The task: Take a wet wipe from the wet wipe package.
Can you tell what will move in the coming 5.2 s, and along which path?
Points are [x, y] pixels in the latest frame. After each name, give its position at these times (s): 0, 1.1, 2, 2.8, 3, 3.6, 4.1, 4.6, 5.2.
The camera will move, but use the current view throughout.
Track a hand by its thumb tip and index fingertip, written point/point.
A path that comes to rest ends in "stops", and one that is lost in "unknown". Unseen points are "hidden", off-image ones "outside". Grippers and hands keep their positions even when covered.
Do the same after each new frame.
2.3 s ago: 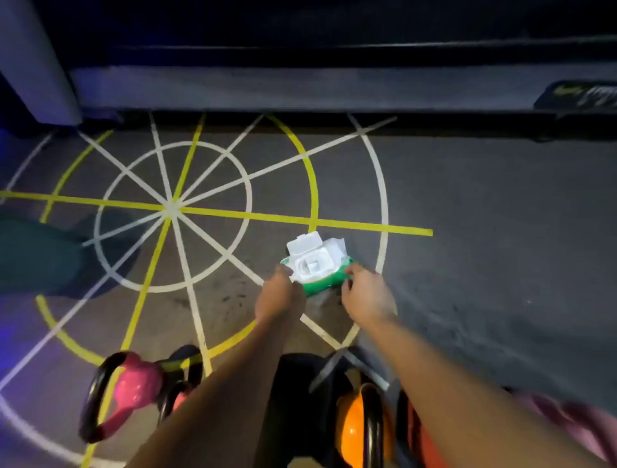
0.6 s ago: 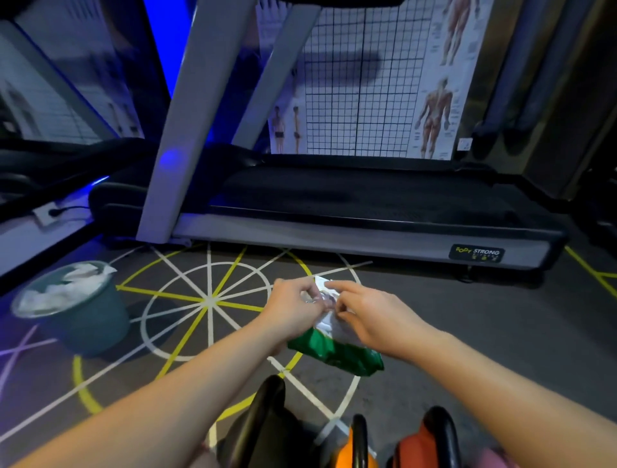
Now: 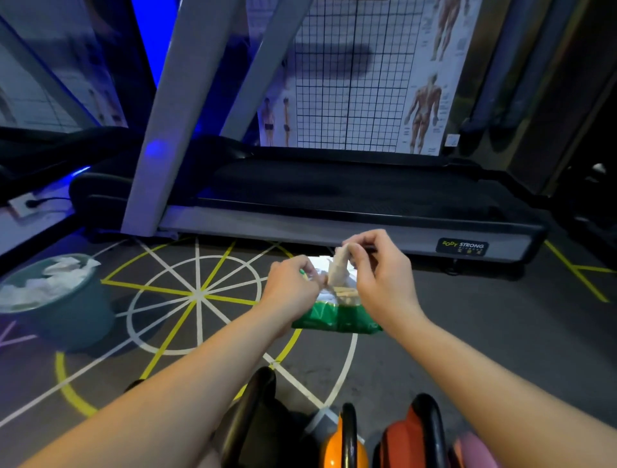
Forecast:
green and white wet wipe package: [333, 307] [322, 313] [291, 326] [295, 337] stops
white wet wipe: [338, 266] [339, 285] [383, 299] [381, 296] [386, 291] [382, 259] [372, 313] [362, 305] [331, 271]
left hand: [326, 273]/[315, 283] [320, 287]/[312, 291] [281, 298]/[270, 304] [372, 289]/[366, 287] [373, 295]/[359, 298] [326, 230]/[341, 230] [390, 287]/[382, 282] [364, 266]/[359, 280] [333, 245]/[311, 234]
right hand: [356, 245]/[351, 249] [341, 280]/[342, 282] [384, 251]/[383, 263] [360, 273]/[360, 275] [387, 255]/[386, 261] [413, 256]/[416, 277] [378, 242]/[389, 261] [385, 251]/[380, 301] [382, 229]/[348, 259]

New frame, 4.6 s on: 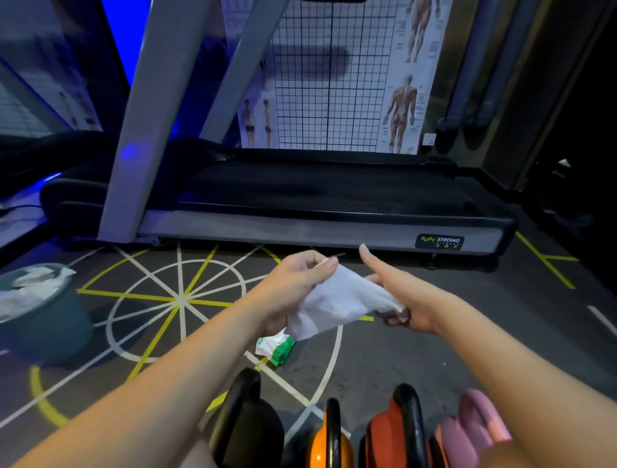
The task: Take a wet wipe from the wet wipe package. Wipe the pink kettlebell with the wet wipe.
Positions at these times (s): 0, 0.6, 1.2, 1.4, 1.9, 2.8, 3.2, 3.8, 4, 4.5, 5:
white wet wipe: [337, 299] [307, 268] [311, 279] [315, 282] [327, 290] [252, 300] [231, 307] [157, 327] [146, 332] [108, 348] [118, 388]
left hand: [337, 262]/[333, 275] [308, 243]/[288, 233] [312, 272]/[304, 270] [314, 265]/[294, 277] [325, 284]/[312, 276] [252, 275]/[249, 283] [219, 296]/[214, 294] [109, 323]/[109, 328] [91, 345]/[93, 347] [84, 399]/[88, 392] [67, 441]/[59, 434]
right hand: [358, 246]/[356, 295] [353, 226]/[324, 256] [332, 271]/[335, 254] [332, 276]/[338, 273] [347, 265]/[360, 274] [296, 281]/[293, 278] [241, 297]/[243, 300] [163, 311]/[164, 316] [154, 317]/[153, 317] [117, 336]/[117, 330] [127, 372]/[129, 364]

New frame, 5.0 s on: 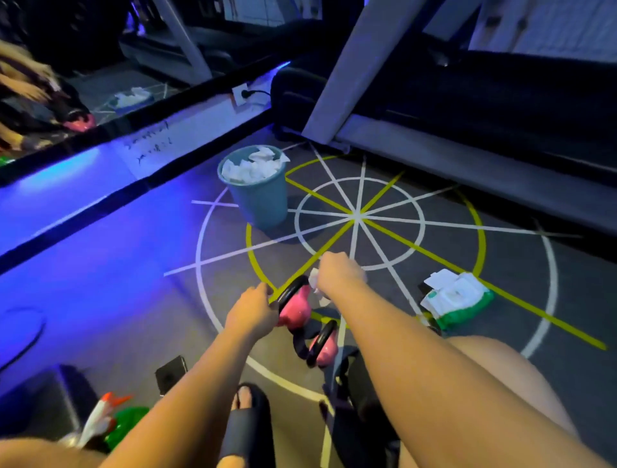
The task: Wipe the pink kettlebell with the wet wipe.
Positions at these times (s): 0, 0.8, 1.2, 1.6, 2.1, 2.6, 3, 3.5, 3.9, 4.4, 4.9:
white wet wipe: [317, 284] [326, 278] [294, 265] [314, 276] [424, 265] [478, 336] [501, 315] [481, 321] [511, 311] [479, 316] [494, 309]
pink kettlebell with black handle: [293, 305] [303, 314] [302, 313] [310, 309] [355, 299] [423, 330] [427, 332] [419, 328] [428, 332] [417, 324] [421, 329]
left hand: [274, 302]/[269, 292] [292, 290]/[287, 296] [287, 292]/[281, 298] [302, 297]/[292, 302] [371, 279]/[350, 277] [430, 317]/[422, 320] [431, 317]/[419, 320] [428, 312]/[420, 315] [449, 313]/[438, 307] [437, 301]/[431, 302] [437, 317]/[427, 322]
right hand: [328, 274]/[328, 266] [323, 278]/[318, 274] [300, 263]/[292, 273] [315, 275]/[312, 290] [439, 261]/[434, 268] [454, 332]/[449, 337] [493, 318]/[471, 317] [487, 321]/[454, 328] [500, 326]/[479, 323] [474, 329]/[462, 326] [483, 312]/[473, 319]

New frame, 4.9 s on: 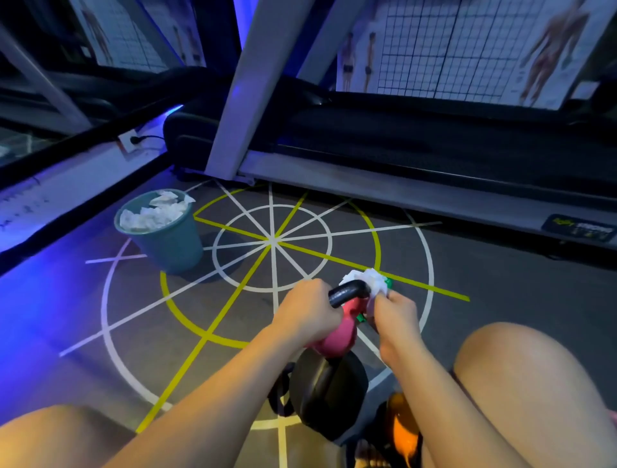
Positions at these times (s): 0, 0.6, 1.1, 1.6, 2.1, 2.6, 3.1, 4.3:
white wet wipe: [376, 289] [383, 278] [388, 273] [351, 272] [348, 271] [368, 270] [362, 268] [347, 297]
pink kettlebell with black handle: [339, 324] [343, 324] [354, 325] [329, 311] [338, 315] [345, 318] [331, 313] [360, 328]
left hand: [337, 307]/[331, 313] [349, 299]/[340, 300] [372, 313]/[357, 312] [318, 306]/[312, 297] [329, 304]/[334, 289] [342, 314]/[337, 302] [326, 308]/[306, 281] [366, 315]/[360, 311]
right hand: [370, 293]/[364, 301] [390, 284]/[387, 307] [396, 277]/[388, 296] [368, 276]/[356, 270] [362, 274]/[344, 267] [380, 270]/[374, 288] [372, 268]/[365, 285] [352, 291]/[341, 284]

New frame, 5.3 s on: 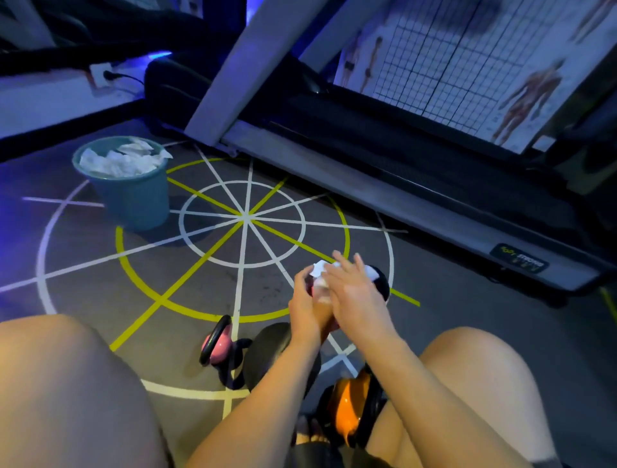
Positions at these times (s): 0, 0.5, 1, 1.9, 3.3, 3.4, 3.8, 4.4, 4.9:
white wet wipe: [326, 280] [312, 286] [339, 259] [351, 249] [359, 297] [355, 307] [348, 308] [330, 299] [310, 316]
pink kettlebell with black handle: [337, 301] [359, 297] [332, 296] [315, 292] [317, 304] [315, 302] [310, 302] [307, 303] [313, 307]
left hand: [335, 287]/[319, 267] [323, 296]/[328, 293] [338, 303]/[338, 289] [316, 294]/[311, 281] [325, 260]/[308, 277] [316, 256]/[302, 276] [306, 246]/[293, 266] [315, 250]/[302, 265] [342, 271]/[334, 262]
right hand: [330, 289]/[322, 269] [318, 297]/[308, 289] [348, 258]/[342, 254] [358, 257]/[342, 247] [361, 284]/[354, 302] [353, 280]/[342, 296] [337, 287]/[341, 313] [317, 290]/[316, 285] [330, 315]/[316, 304]

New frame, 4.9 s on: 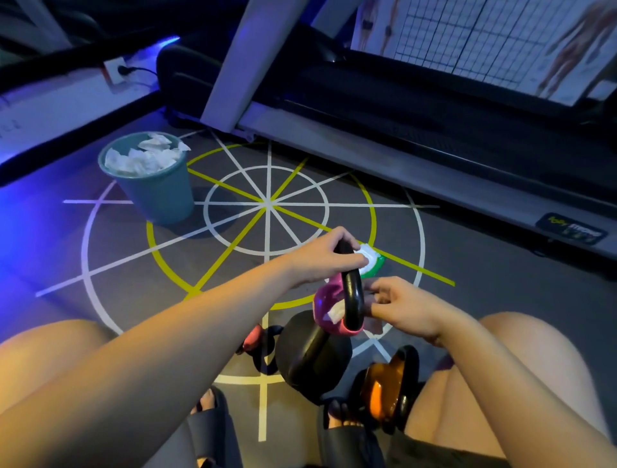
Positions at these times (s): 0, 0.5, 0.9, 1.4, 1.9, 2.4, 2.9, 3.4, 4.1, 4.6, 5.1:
white wet wipe: [337, 311] [329, 308] [332, 299] [323, 309] [327, 303] [348, 297] [325, 310] [366, 271] [327, 283] [332, 271] [369, 272]
left hand: [369, 261]/[359, 252] [356, 256]/[353, 250] [355, 256]/[350, 250] [344, 252]/[340, 248] [347, 249]/[342, 247] [343, 251]/[339, 247] [351, 255]/[345, 249] [357, 259]/[349, 251] [361, 253]/[352, 245] [363, 321]/[328, 254] [345, 297]/[341, 267]
right hand: [358, 309]/[343, 298] [348, 326]/[336, 321] [346, 304]/[335, 311] [355, 311]/[339, 325] [351, 296]/[345, 315] [354, 295]/[329, 288] [363, 301]/[362, 320] [371, 286]/[367, 271] [340, 276]/[329, 281] [351, 273]/[337, 274] [370, 264]/[360, 262]

